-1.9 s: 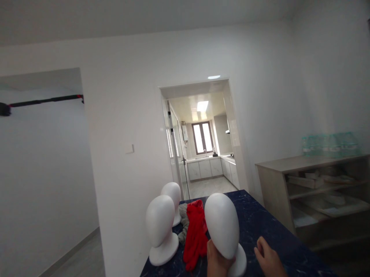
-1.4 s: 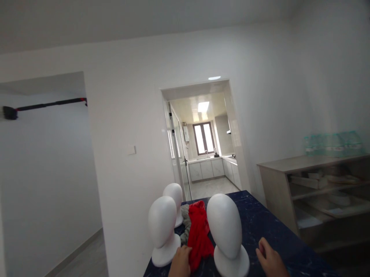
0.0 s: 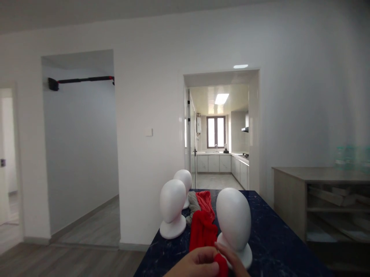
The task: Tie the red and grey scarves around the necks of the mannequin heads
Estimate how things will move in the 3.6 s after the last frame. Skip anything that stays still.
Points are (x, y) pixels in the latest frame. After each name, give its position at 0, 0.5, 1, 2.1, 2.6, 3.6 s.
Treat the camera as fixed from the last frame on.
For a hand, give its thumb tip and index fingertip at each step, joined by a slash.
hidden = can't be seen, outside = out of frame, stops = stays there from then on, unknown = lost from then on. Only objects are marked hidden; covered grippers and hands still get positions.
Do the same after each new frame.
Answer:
deep red scarf: (204, 239) (225, 232) (262, 195) (214, 225) (264, 255) (255, 270)
left hand: (218, 270)/(222, 270) (195, 188)/(192, 196) (196, 179)/(188, 189) (196, 200)/(200, 211) (222, 258)/(231, 253) (240, 265)/(236, 249)

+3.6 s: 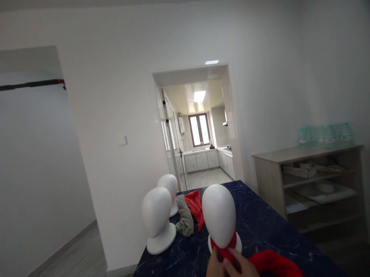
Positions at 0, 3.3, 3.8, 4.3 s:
deep red scarf: (246, 259) (254, 246) (262, 243) (262, 243)
left hand: (232, 258)/(227, 243) (223, 268)/(214, 236) (220, 272)/(212, 233) (223, 275)/(217, 237)
right hand: (225, 261)/(223, 251) (254, 257)/(248, 230) (218, 237)/(228, 226) (222, 234)/(232, 222)

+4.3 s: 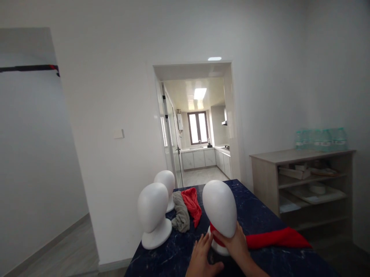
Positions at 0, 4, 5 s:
white foam mannequin head: (220, 213) (235, 178) (235, 178)
white foam mannequin head: (154, 213) hidden (213, 215)
right hand: (218, 231)/(228, 220) (244, 223)/(243, 221) (245, 223)/(243, 220)

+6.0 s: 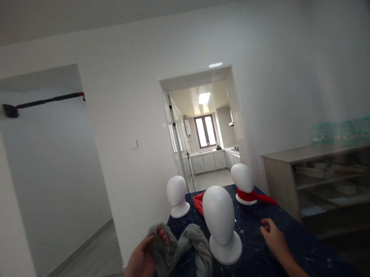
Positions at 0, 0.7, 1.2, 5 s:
grey scarf: (198, 234) (203, 224) (226, 205) (252, 247)
right hand: (262, 226)/(261, 224) (202, 244)/(202, 209) (225, 197)/(223, 195) (229, 264)/(228, 260)

